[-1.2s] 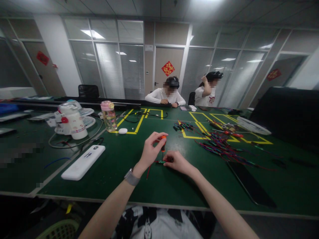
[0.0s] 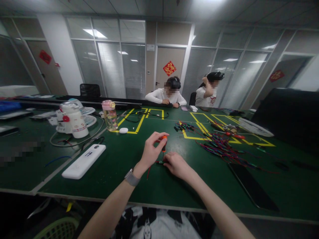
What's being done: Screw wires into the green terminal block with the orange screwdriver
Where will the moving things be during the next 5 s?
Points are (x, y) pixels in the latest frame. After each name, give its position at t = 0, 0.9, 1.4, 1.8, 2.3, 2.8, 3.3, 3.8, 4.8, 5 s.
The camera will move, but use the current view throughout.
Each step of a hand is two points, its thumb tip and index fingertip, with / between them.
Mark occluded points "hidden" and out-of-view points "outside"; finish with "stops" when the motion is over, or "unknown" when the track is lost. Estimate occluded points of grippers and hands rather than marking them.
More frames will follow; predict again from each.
left hand: (166, 139)/(169, 136) (166, 139)/(170, 134) (167, 141)/(170, 136) (163, 138)/(168, 134) (163, 138)/(168, 132) (161, 137)/(166, 130) (162, 137)/(165, 130) (162, 138)/(166, 131) (165, 139)/(166, 135) (162, 137)/(167, 132)

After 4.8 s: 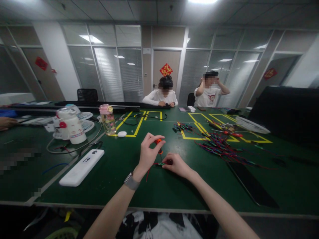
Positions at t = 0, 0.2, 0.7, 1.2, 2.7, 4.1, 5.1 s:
left hand: (163, 140)/(164, 137) (160, 139)/(165, 133) (162, 140)/(166, 134) (163, 141)/(166, 135) (160, 139)/(163, 133) (159, 138)/(163, 133) (158, 138)/(161, 131)

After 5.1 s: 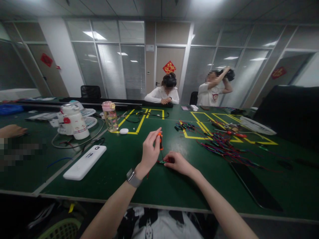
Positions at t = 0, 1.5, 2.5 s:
left hand: (160, 137)/(163, 129) (164, 139)/(169, 135) (163, 139)/(169, 132)

